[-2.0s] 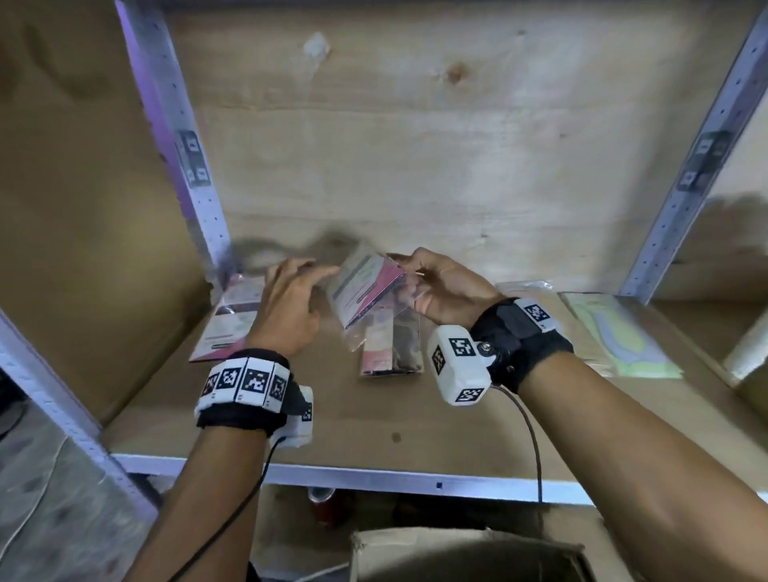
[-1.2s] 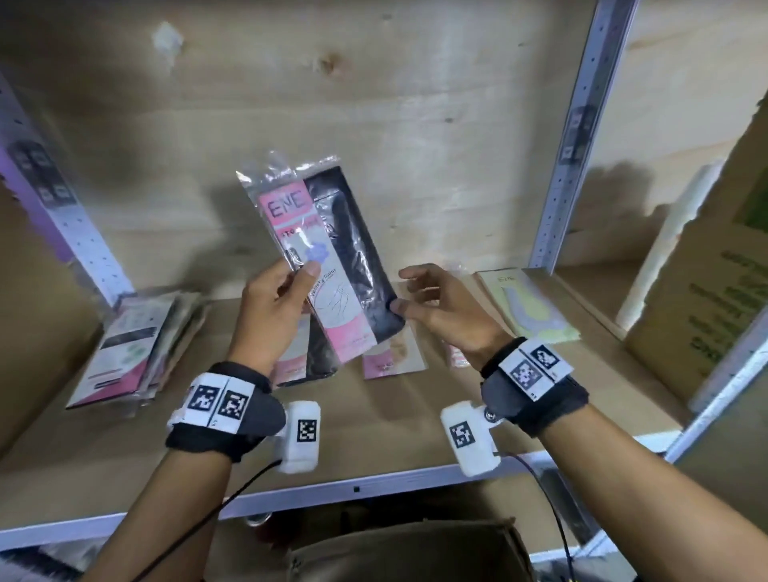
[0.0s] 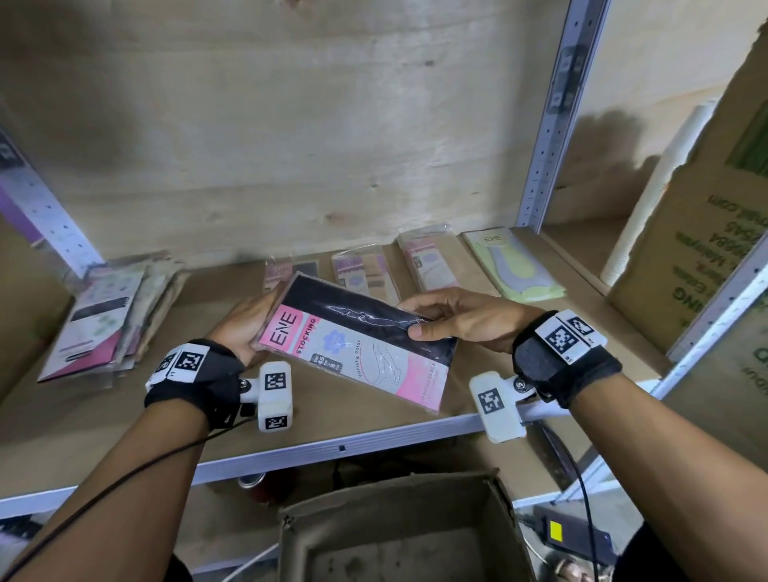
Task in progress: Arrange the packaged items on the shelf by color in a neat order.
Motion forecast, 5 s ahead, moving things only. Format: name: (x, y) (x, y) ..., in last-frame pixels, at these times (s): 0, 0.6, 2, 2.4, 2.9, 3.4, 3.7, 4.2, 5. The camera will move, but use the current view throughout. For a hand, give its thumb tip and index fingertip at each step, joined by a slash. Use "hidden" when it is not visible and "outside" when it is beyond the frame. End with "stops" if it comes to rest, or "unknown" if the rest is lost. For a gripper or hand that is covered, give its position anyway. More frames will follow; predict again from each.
pink-labeled black stocking packet: (358, 341) (370, 278) (280, 301) (282, 300) (265, 313) stops
pink-labeled black stocking packet: (94, 322) (94, 322) (94, 322) (94, 322) (94, 322) (94, 322) (104, 323) (178, 292) (370, 272)
left hand: (293, 279)/(298, 310) (329, 291)/(350, 318) (268, 335)/(258, 331) (269, 333)/(259, 327) (134, 281)/(130, 277) (11, 315)/(0, 310) outside (143, 313)/(144, 294) (352, 262)/(355, 260)
right hand: (409, 334)/(388, 321) (409, 306)/(397, 283) (309, 325)/(322, 317) (306, 330)/(322, 321) (247, 289)/(242, 294) (75, 329)/(129, 329) (124, 353)/(131, 352) (186, 270)/(186, 273) (388, 282)/(382, 280)

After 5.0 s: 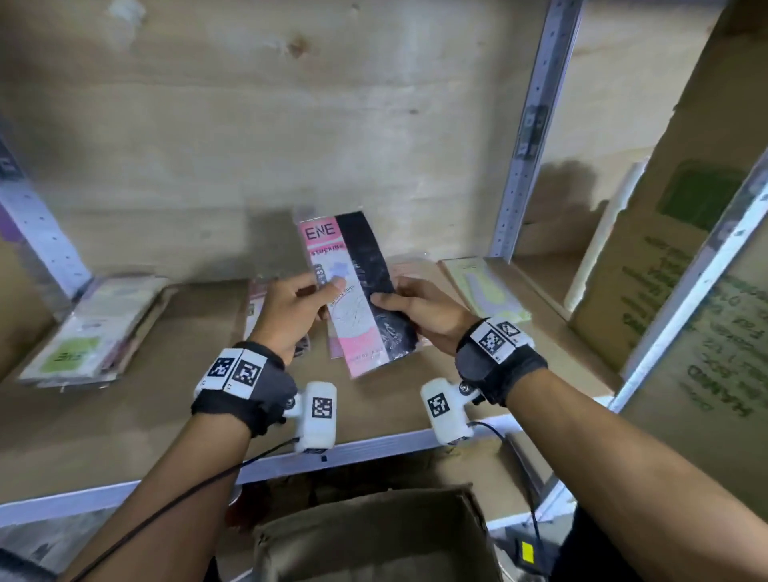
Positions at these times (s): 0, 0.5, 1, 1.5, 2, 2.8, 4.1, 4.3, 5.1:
pink-labeled black stocking packet: (356, 292) (349, 347) (340, 352) (339, 351) (335, 343) (314, 285) (270, 315) (270, 315) (257, 310)
left hand: (341, 282)/(343, 280) (306, 285)/(300, 290) (276, 278)/(277, 310) (269, 278)/(269, 316) (262, 275)/(286, 293) (297, 324)/(298, 318) (254, 345)/(249, 342) (249, 333)/(245, 333) (48, 343)/(48, 346)
right hand: (373, 301)/(368, 299) (369, 349)/(357, 330) (376, 347)/(376, 345) (371, 343)/(372, 343) (375, 339)/(368, 329) (337, 313)/(341, 303) (286, 335)/(307, 332) (286, 331)/(310, 317) (126, 337)/(130, 340)

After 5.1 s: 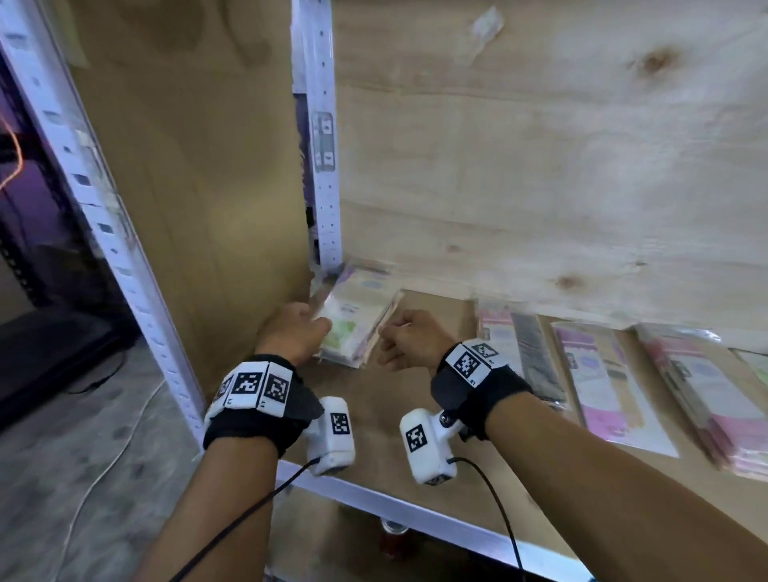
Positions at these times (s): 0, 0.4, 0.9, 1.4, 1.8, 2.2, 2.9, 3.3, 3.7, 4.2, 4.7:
green packet of gray foot socks: (354, 312) (356, 312) (361, 318) (383, 315) (493, 286) (637, 295) (693, 425) (678, 422) (733, 359) outside outside
left hand: (327, 318)/(321, 319) (334, 326)/(327, 329) (349, 341)/(347, 350) (356, 357)/(353, 304) (466, 291)/(459, 281) (644, 300)/(639, 301) (683, 313)/(659, 323) (642, 310)/(638, 330) outside/(748, 372) outside outside
right hand: (382, 332)/(386, 337) (367, 346)/(384, 332) (369, 354)/(374, 350) (420, 322)/(419, 319) (565, 272)/(543, 282) outside/(717, 290) outside/(748, 424) outside outside outside outside

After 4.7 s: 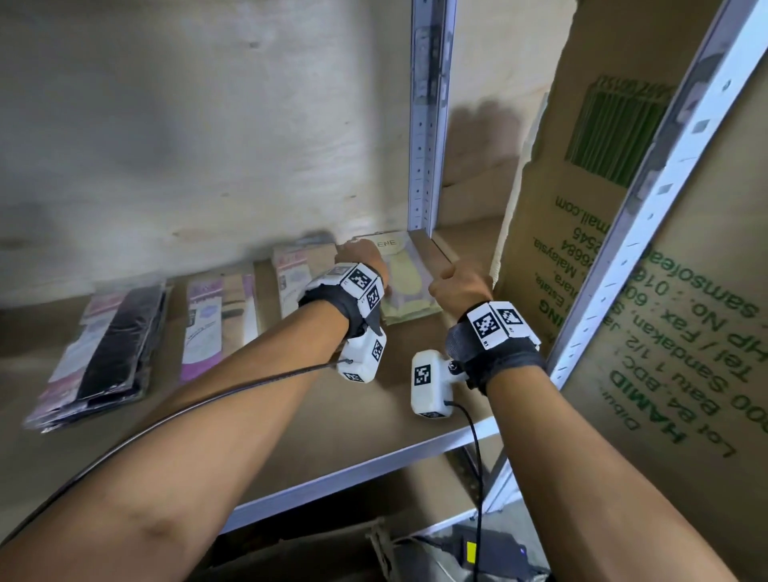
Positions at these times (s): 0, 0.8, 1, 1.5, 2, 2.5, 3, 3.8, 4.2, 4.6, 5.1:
purple-labeled beige stocking packet: outside outside outside outside outside outside outside (246, 350) (241, 371) (214, 375) (226, 321)
left hand: (387, 281)/(364, 266) (385, 282)/(371, 266) (375, 262)/(364, 253) (113, 294)/(115, 298) outside outside outside (109, 274)/(122, 292) (87, 282)/(109, 324) (64, 302)/(103, 320) (120, 326)/(155, 346)
right hand: (437, 287)/(441, 284) (427, 294)/(430, 266) (432, 287)/(437, 265) (318, 288)/(304, 289) outside outside outside (253, 371)/(249, 352) (261, 393)/(248, 370) (245, 396)/(236, 379) (226, 349)/(243, 332)

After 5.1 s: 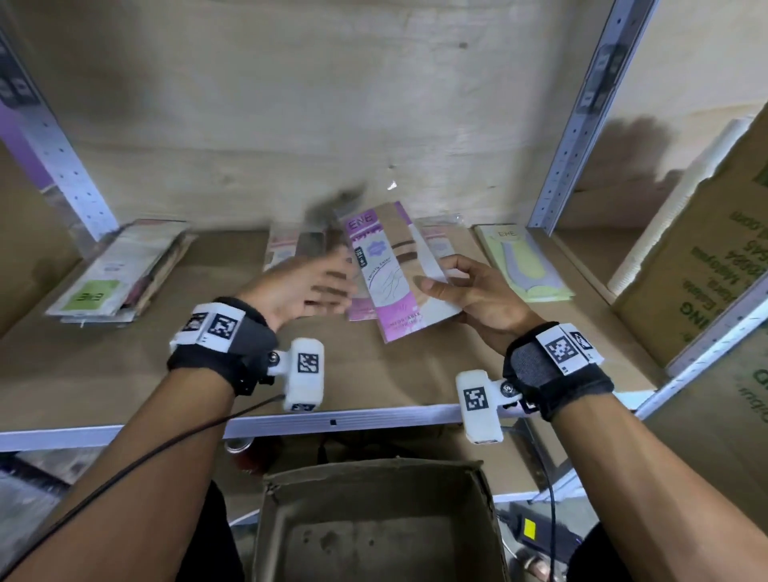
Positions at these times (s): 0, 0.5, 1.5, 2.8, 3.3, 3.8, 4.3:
purple-labeled beige stocking packet: (397, 269) (380, 231) (375, 269) (366, 274) stops
left hand: (348, 252)/(355, 275) (368, 272)/(360, 260) (374, 288)/(353, 276) (299, 242)/(294, 253) (203, 241)/(204, 244) (98, 292)/(87, 298) (95, 287)/(88, 280)
right hand: (423, 286)/(427, 277) (408, 256)/(415, 244) (396, 282)/(407, 264) (396, 288)/(406, 278) (325, 244)/(325, 239) (165, 279)/(151, 280) (163, 281)/(169, 266)

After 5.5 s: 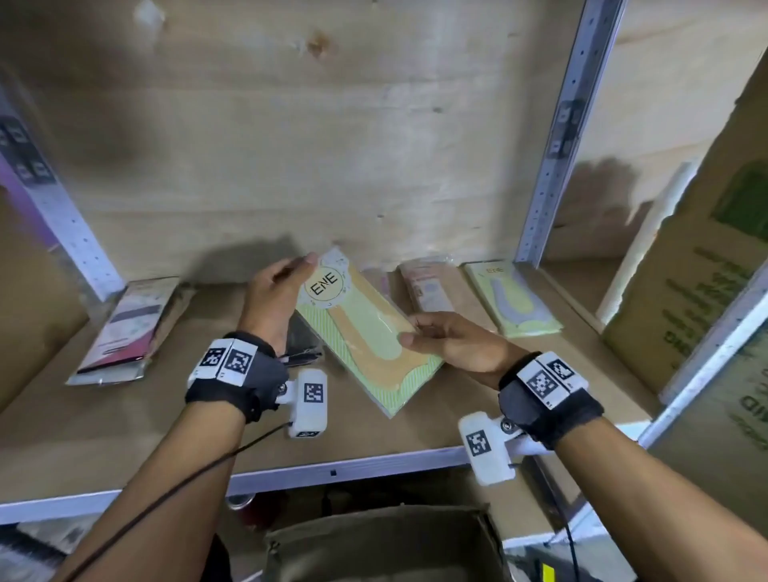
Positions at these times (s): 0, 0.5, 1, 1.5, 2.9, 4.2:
green packet of beige foot socks: (366, 332) (390, 344) (465, 280) (510, 274) (495, 290) (495, 290)
left hand: (315, 257)/(316, 262) (332, 271)/(340, 286) (454, 304)/(444, 294) (495, 292)/(491, 288) (448, 254)/(440, 264) (95, 376)/(109, 371)
right hand: (402, 337)/(395, 342) (429, 342)/(418, 337) (489, 298)/(496, 300) (539, 303)/(547, 292) (516, 274)/(514, 272) (139, 347)/(137, 339)

